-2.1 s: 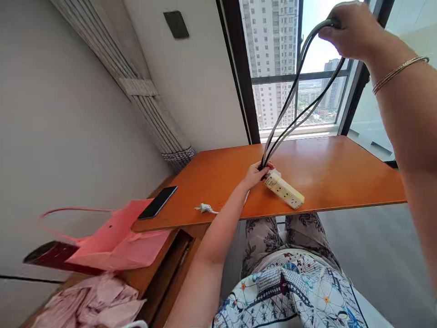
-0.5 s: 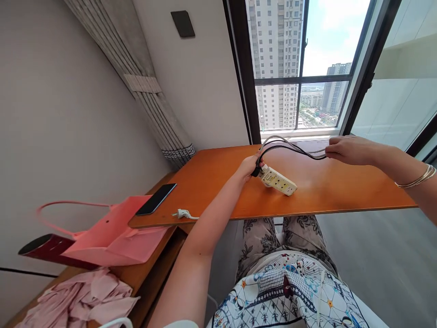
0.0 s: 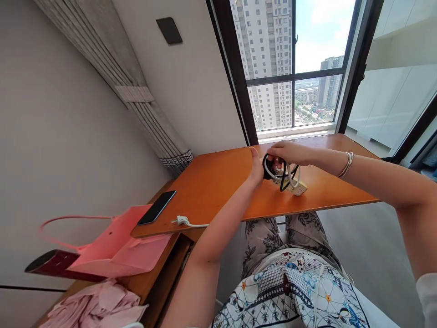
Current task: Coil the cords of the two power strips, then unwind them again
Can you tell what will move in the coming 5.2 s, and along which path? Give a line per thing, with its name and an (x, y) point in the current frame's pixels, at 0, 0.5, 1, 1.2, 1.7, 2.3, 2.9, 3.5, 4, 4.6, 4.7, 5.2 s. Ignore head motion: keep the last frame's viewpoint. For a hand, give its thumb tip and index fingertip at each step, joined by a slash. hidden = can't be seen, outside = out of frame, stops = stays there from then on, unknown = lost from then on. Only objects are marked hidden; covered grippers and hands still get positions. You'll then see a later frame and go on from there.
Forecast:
yellow and white power strips with cords: (287, 179) (290, 180) (289, 180) (290, 181) (292, 183) (293, 183) (296, 187) (295, 188) (293, 188) (292, 195) stops
left hand: (249, 145)/(275, 163) (286, 158)/(277, 169) (280, 164)/(276, 171) (282, 166)/(275, 170) (283, 171)/(279, 171) (283, 166)/(283, 164) (284, 167)/(281, 170) (274, 155)/(281, 167) (266, 168)/(281, 164) (267, 163)/(283, 166) (269, 163)/(283, 163) (279, 162)/(283, 157)
right hand: (260, 152)/(271, 159) (262, 123)/(270, 135) (279, 152)/(277, 149) (287, 163)/(282, 155) (291, 168)/(281, 158) (286, 167)/(285, 155) (294, 170)/(286, 163) (292, 172)/(294, 174) (292, 169)/(300, 172) (299, 154)/(309, 159) (298, 162)/(309, 162) (295, 171)/(299, 171)

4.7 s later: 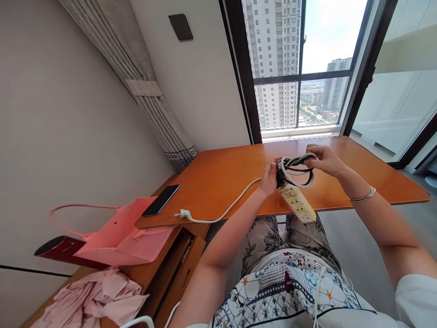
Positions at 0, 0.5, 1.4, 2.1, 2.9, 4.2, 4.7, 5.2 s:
yellow and white power strips with cords: (295, 193) (294, 195) (294, 205) (297, 194) (309, 169) (288, 170) (296, 171) (277, 178)
left hand: (274, 161)/(287, 162) (283, 161)/(287, 156) (274, 173)/(290, 163) (299, 150)/(306, 139) (286, 138)/(286, 136) (278, 188)/(270, 165) (242, 187)/(238, 188) (258, 126)/(265, 129)
right hand: (303, 161)/(314, 163) (298, 170)/(302, 171) (294, 164)/(311, 173) (290, 170)/(305, 161) (284, 144)/(301, 138) (271, 129)/(282, 120) (284, 131)/(294, 122) (259, 136)/(271, 126)

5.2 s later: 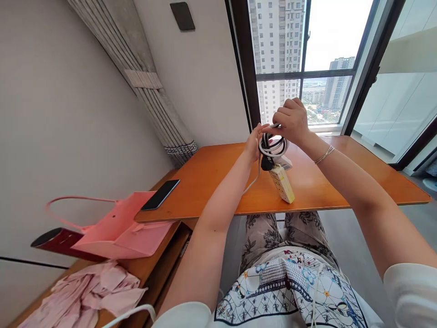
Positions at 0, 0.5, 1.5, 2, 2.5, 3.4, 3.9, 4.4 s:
yellow and white power strips with cords: (279, 176) (280, 175) (247, 166) (246, 158) (245, 162) (211, 179) stops
left hand: (261, 123)/(268, 126) (259, 159)/(261, 162) (244, 150)/(249, 154) (238, 139)/(246, 146) (241, 142)/(247, 149) (220, 165)/(214, 168) unknown
right hand: (262, 132)/(274, 123) (264, 129)/(274, 123) (270, 147)/(267, 144) (230, 190)/(236, 189) (245, 172)/(245, 169) (250, 188)/(248, 186) (277, 199)/(273, 193) (279, 199)/(275, 195)

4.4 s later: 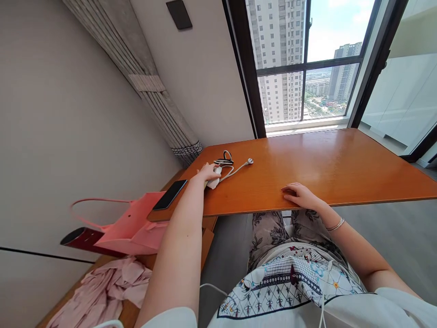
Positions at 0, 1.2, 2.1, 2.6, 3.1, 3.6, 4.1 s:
black smartphone: (170, 194) (170, 194) (170, 194) (170, 194) (177, 187) (175, 191) (179, 190)
left hand: (218, 176)/(218, 168) (258, 174)/(261, 170) (258, 174)/(262, 172) (253, 170)/(256, 167) (178, 180)/(170, 174) (179, 195)/(166, 199) (186, 192)/(169, 196)

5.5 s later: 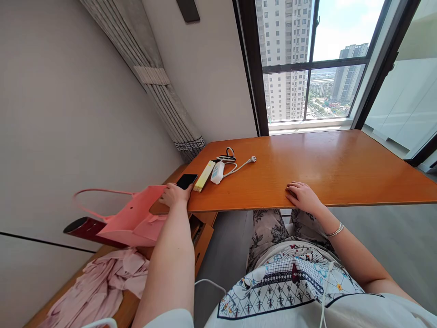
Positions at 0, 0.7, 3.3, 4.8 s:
yellow and white power strips with cords: (212, 173) (212, 173) (222, 170) (249, 181)
left hand: (191, 183)/(174, 185) (190, 183)/(173, 186) (228, 168)/(219, 159) (282, 184)/(282, 154)
right hand: (287, 194)/(284, 191) (287, 194)/(284, 191) (286, 194)/(283, 189) (284, 175)/(285, 162)

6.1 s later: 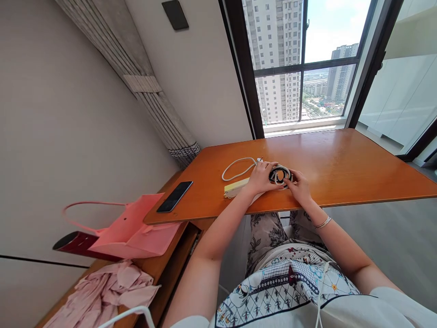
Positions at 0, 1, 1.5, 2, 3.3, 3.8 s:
yellow and white power strips with cords: (244, 188) (249, 190) (256, 188) (254, 191) (230, 179) (229, 179)
left hand: (283, 187)/(278, 164) (269, 166)/(264, 161) (259, 151)/(253, 147) (278, 171)/(275, 159) (251, 177)/(252, 168) (254, 177)/(255, 173)
right hand: (283, 177)/(284, 171) (286, 178)/(286, 170) (284, 176)/(292, 160) (296, 151)/(291, 153) (323, 149)/(329, 147) (302, 162)/(300, 153)

